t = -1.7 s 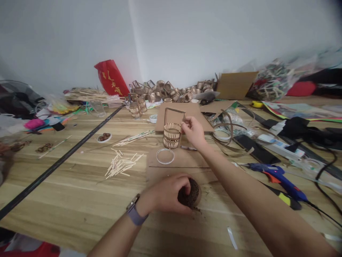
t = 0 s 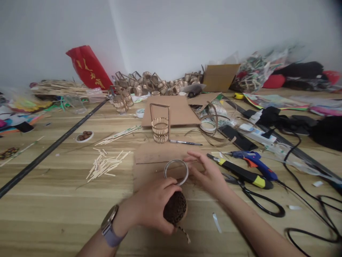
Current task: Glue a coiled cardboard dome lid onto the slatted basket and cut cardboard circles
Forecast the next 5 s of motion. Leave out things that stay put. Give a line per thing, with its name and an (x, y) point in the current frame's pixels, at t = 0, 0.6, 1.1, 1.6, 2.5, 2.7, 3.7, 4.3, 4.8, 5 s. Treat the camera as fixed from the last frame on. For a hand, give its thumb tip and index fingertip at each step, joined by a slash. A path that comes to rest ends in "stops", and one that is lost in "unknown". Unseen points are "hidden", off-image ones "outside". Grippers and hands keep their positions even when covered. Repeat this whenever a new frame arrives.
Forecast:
coiled cardboard dome: (176, 208) (174, 196) (177, 199) (177, 198) (171, 177) (170, 176) (172, 180) (174, 181) (177, 185) (177, 189)
thin white tape roll: (176, 173) (168, 163) (171, 165) (171, 164) (156, 155) stops
short white tape strip: hidden hidden hidden hidden (186, 179) (185, 178) (182, 180) (181, 180) (181, 182) (182, 188)
left hand: (174, 236)/(183, 193) (172, 215)/(175, 181) (175, 218)/(179, 186) (174, 214)/(177, 185) (182, 191)/(170, 163) (181, 189)/(169, 164) (185, 196)/(174, 169) (186, 197)/(175, 170) (186, 208)/(180, 175) (186, 213)/(180, 175)
right hand: (191, 165)/(188, 154) (203, 158)/(203, 150) (190, 170)/(182, 161) (200, 158)/(207, 151) (192, 177)/(189, 162) (192, 179)/(189, 163) (191, 175)/(186, 165) (189, 177)/(186, 165) (193, 180)/(185, 170) (199, 174)/(196, 160)

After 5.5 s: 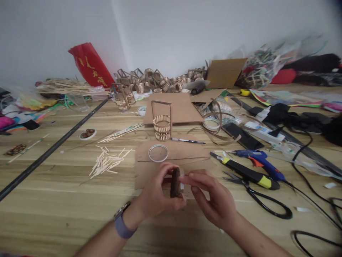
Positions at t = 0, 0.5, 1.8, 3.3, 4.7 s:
coiled cardboard dome: (176, 183) (178, 184) (177, 182) (174, 178) (173, 177)
short white tape strip: (182, 186) (185, 184) (186, 185) (182, 176) (181, 175)
left hand: (187, 204)/(180, 170) (190, 208)/(180, 170) (186, 200)/(174, 164) (173, 183)/(170, 162) (174, 184)/(169, 163)
right hand: (193, 185)/(185, 177) (193, 180)/(192, 176) (182, 181)/(182, 171) (184, 179)/(186, 172) (186, 180)/(185, 175)

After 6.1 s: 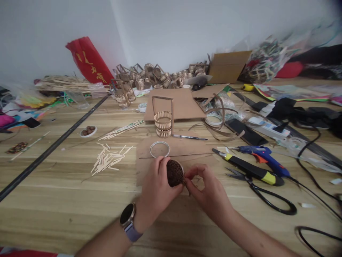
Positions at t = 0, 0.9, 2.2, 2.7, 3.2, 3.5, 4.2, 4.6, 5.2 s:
coiled cardboard dome: (175, 173) (177, 175) (177, 175) (179, 177) (176, 176) (175, 174) (172, 173) (173, 184) (176, 188)
short white tape strip: (182, 171) hidden hidden hidden (202, 159) (206, 162) stops
left hand: (174, 179)/(169, 159) (174, 180)/(173, 160) (173, 180)/(172, 161) (174, 183)/(173, 162) (174, 183)/(171, 160) (175, 183)/(171, 160) (181, 183)/(168, 160) (181, 175)/(174, 171) (173, 166)/(176, 173)
right hand: (189, 177)/(189, 174) (191, 178)/(188, 173) (192, 180)/(188, 175) (196, 176)/(190, 169) (208, 163)/(206, 159) (213, 164)/(208, 162) (189, 192)/(191, 186) (191, 183)/(195, 186) (188, 181)/(189, 186)

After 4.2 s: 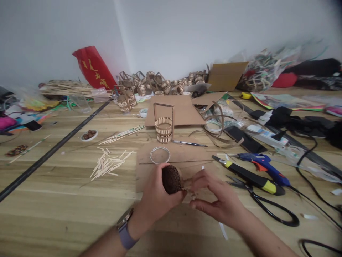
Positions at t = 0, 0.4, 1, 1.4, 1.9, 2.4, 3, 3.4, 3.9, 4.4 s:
coiled cardboard dome: (172, 180) (173, 190) (176, 195) (177, 199) (181, 208) (174, 206) (181, 189) (186, 193) (180, 195) (181, 192)
left hand: (181, 190)/(169, 166) (181, 181)/(175, 177) (173, 173)/(176, 180) (175, 177)/(178, 181) (182, 186)/(184, 189) (172, 171)/(197, 193) (184, 184)/(186, 182) (185, 202)/(186, 182) (180, 211)/(189, 189) (180, 200)/(188, 181)
right hand: (189, 200)/(192, 193) (191, 190)/(195, 194) (189, 188)/(190, 194) (185, 191)/(190, 197) (186, 199)/(196, 191) (186, 202)/(181, 187) (189, 186)/(188, 171) (189, 195)/(186, 184) (188, 206)/(183, 189) outside

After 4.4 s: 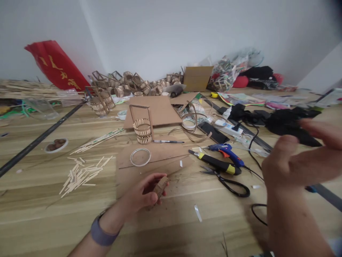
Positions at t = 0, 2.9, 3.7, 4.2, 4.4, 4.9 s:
coiled cardboard dome: (159, 189) (151, 191) (150, 186) (152, 186) (149, 180) (149, 177)
blue hot glue gun: (228, 152) (228, 152) (225, 152) (264, 145) (216, 158) (189, 164)
left hand: (156, 197)/(166, 177) (155, 198)/(159, 181) (160, 197)/(159, 175) (163, 198)/(160, 173) (160, 193)/(157, 167) (158, 190)/(155, 161)
right hand: (271, 129)/(273, 121) (281, 155)/(278, 155) (225, 158)/(231, 160) (253, 147)/(247, 150) (209, 168)/(208, 166) (183, 170)/(185, 174)

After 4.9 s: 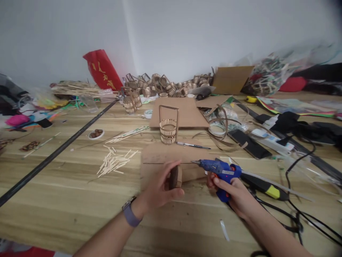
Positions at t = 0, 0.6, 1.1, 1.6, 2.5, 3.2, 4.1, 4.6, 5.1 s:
blue hot glue gun: (223, 173) (221, 177) (219, 183) (219, 185) (217, 185) (217, 186) (218, 188) (219, 189) hidden
left hand: (186, 193)/(181, 163) (183, 185)/(178, 161) (184, 184)/(178, 161) (186, 190)/(180, 162) (187, 192)/(180, 162) stops
right hand: (213, 179)/(213, 183) (212, 181)/(210, 189) (210, 185)/(209, 194) (208, 188)/(210, 198) (208, 189)/(211, 199) (206, 189)/(212, 199) (211, 194)/(218, 203) (212, 194)/(213, 201) unknown

